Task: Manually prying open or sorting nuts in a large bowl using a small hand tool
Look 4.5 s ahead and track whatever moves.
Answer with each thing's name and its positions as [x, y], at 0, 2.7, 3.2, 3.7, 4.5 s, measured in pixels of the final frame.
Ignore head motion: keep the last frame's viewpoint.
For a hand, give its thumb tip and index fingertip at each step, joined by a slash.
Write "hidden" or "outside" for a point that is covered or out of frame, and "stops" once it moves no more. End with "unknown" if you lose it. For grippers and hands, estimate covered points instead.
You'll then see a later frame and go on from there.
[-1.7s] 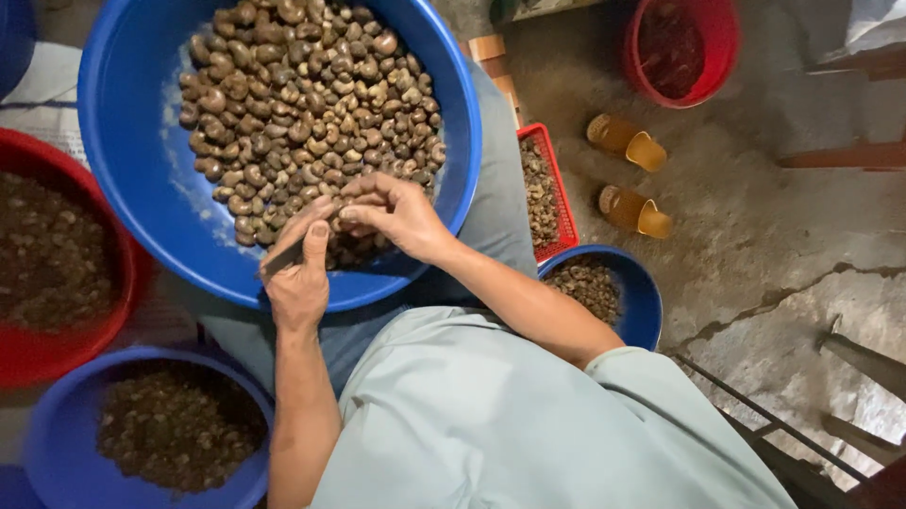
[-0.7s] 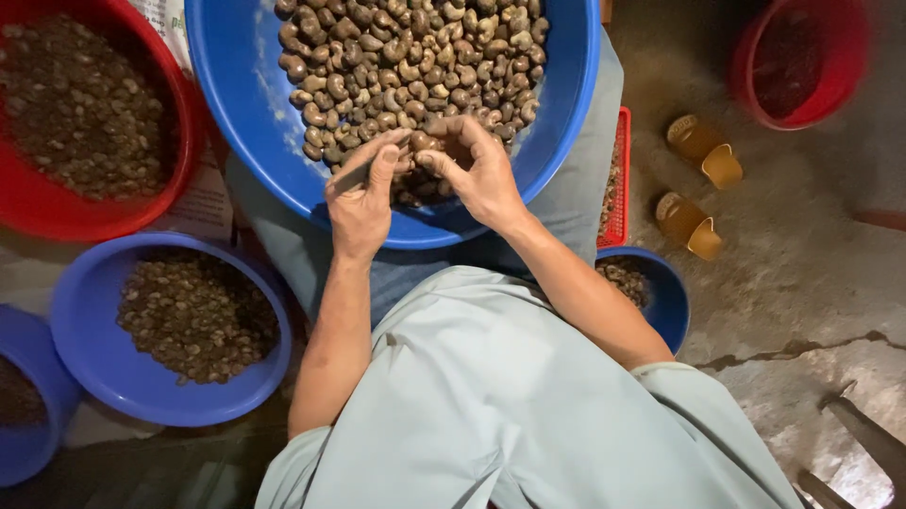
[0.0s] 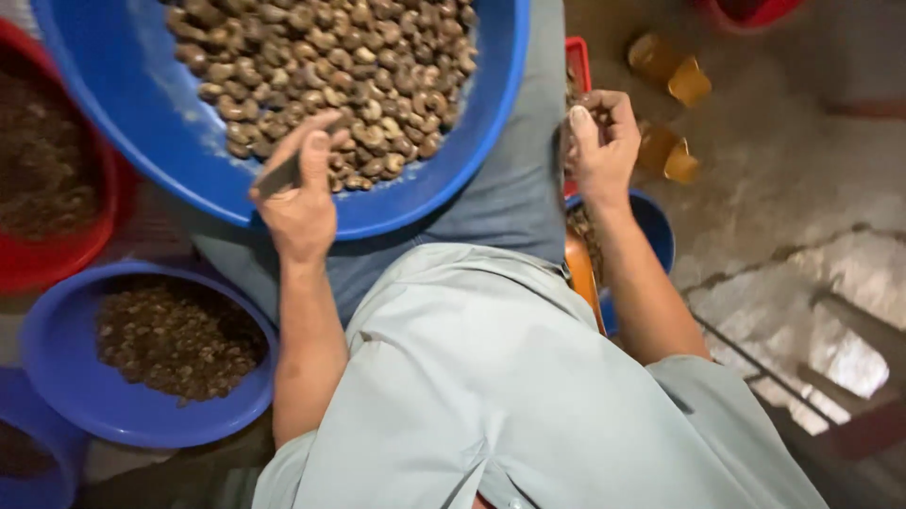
left hand: [318, 136]/[330, 122] [314, 132]/[324, 116] [319, 130]/[329, 117] [315, 133]/[331, 124] [303, 131]/[312, 114]

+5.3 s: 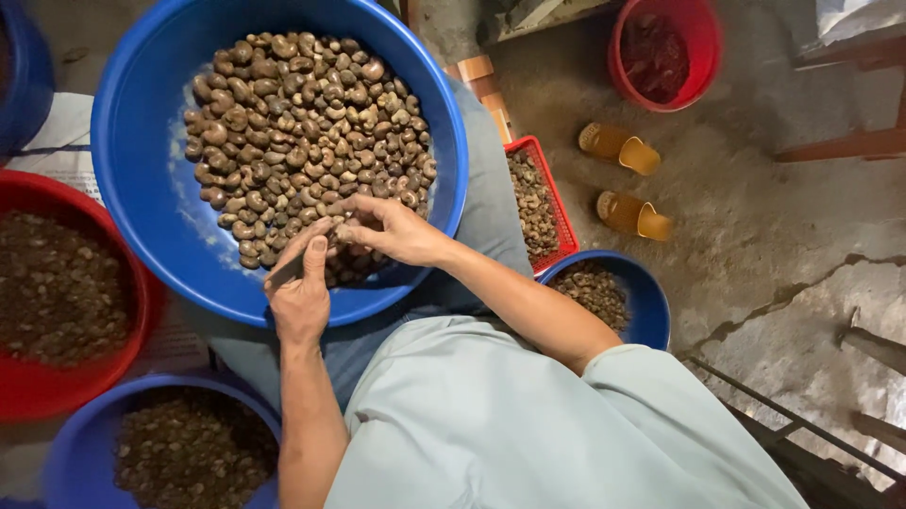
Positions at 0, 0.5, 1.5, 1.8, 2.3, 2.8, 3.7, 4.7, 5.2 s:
right hand: [343, 231]/[330, 212] [344, 236]/[331, 218] [344, 232]/[333, 217] [344, 238]/[334, 223] [345, 237]/[335, 225] [342, 238]/[334, 219] [345, 241]/[344, 221] [338, 247]/[343, 229] [338, 249]/[341, 229]

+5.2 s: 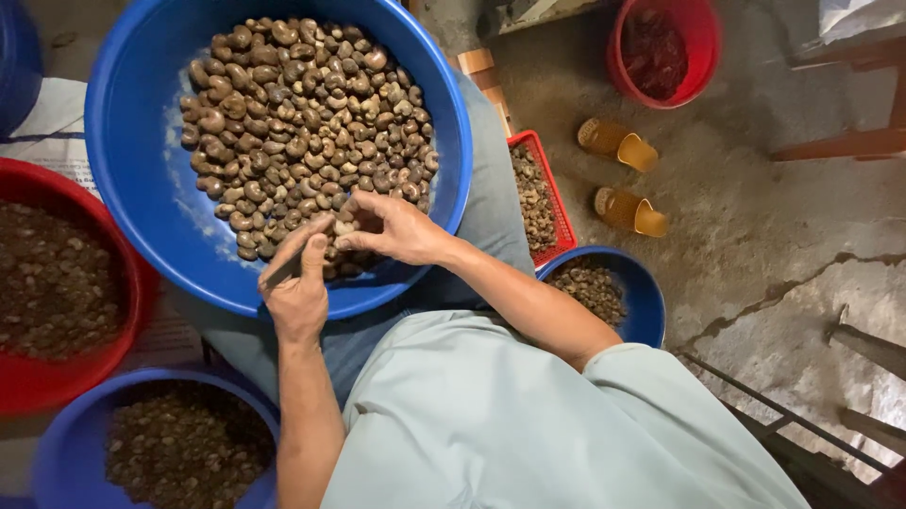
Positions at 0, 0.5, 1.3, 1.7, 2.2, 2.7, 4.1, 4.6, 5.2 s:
cashew nut: [343, 226] [428, 194] hidden hidden hidden hidden hidden hidden hidden
right hand: [341, 242]/[344, 222] [413, 207]/[426, 188] [572, 245]/[587, 242] [402, 149]/[395, 128] [322, 163]/[307, 144] [343, 218]/[339, 198] [348, 232]/[344, 214] [345, 230]/[344, 222] [347, 230]/[345, 232]

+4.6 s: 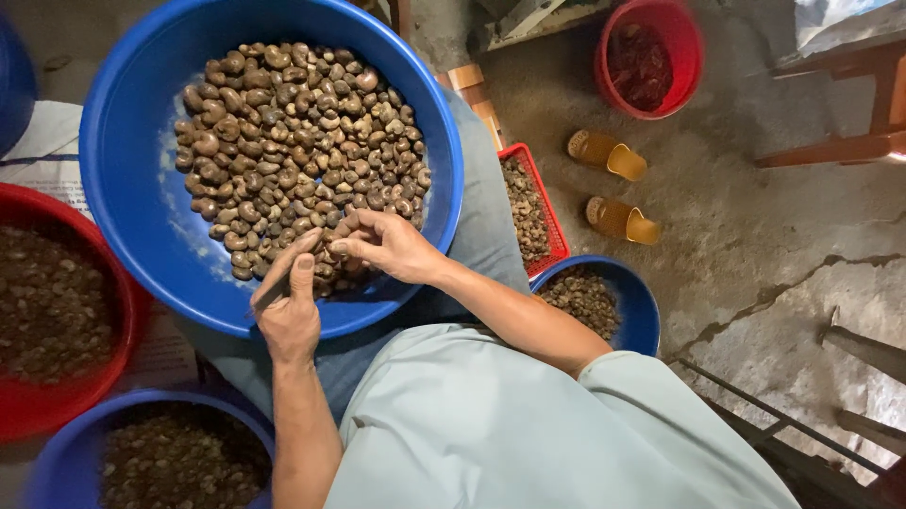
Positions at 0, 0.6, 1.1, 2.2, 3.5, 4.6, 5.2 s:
cashew nut: [330, 239] [337, 234] [368, 224] hidden hidden hidden hidden
right hand: [337, 247]/[336, 239] [339, 246]/[337, 249] [373, 224]/[370, 216] [532, 199]/[533, 186] [328, 242]/[326, 229] [336, 250]/[323, 228] [333, 243]/[314, 229]

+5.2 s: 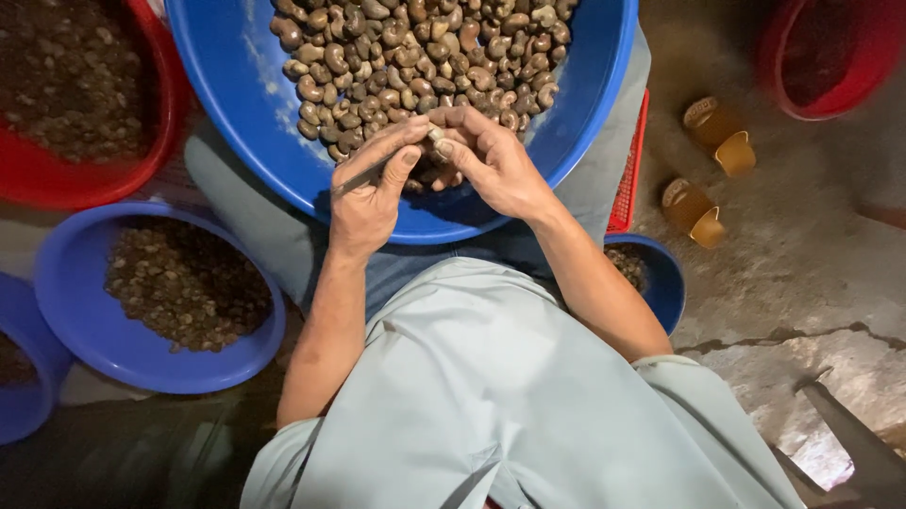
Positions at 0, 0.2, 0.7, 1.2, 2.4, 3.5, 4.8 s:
small flat metal knife: [364, 175] [367, 176] [371, 177] [373, 175] [374, 171] [378, 161] [381, 182]
cashew nut: [436, 136] [439, 139] [448, 134] [455, 137] [621, 137] hidden hidden
left hand: [411, 147]/[425, 122] [415, 149]/[428, 128] [422, 147]/[430, 132] [414, 151]/[428, 136] [416, 143]/[428, 131] [414, 142]/[425, 128] [429, 156]/[441, 134]
right hand: [440, 143]/[422, 116] [441, 147]/[422, 129] [454, 139]/[429, 130] [469, 142]/[441, 127] [615, 140]/[620, 125] [557, 71]/[560, 34] [458, 141]/[438, 118]

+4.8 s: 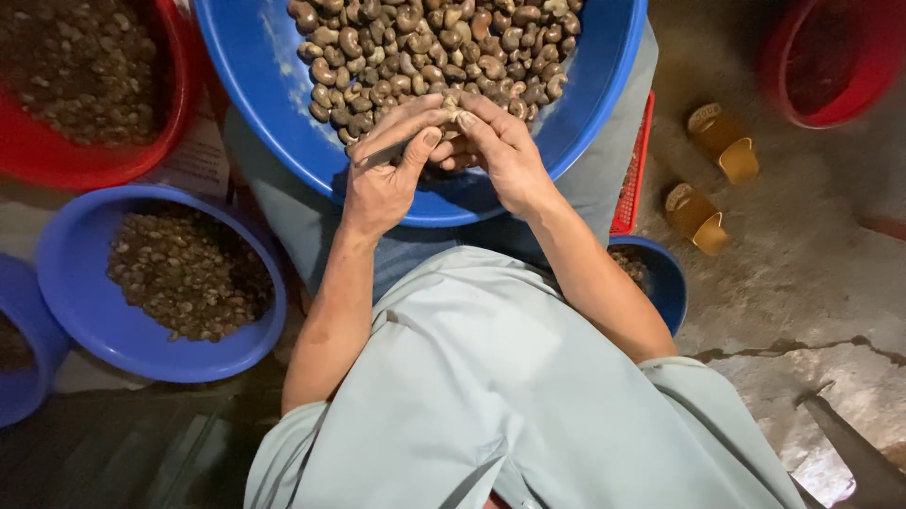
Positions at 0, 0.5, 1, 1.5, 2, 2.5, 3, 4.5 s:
right hand: [462, 119]/[443, 97] [457, 122]/[440, 95] [454, 130]/[439, 102] [450, 128]/[443, 101] [460, 118]/[445, 91] [453, 124]/[455, 98] [447, 132]/[455, 105] [654, 196]/[671, 187]

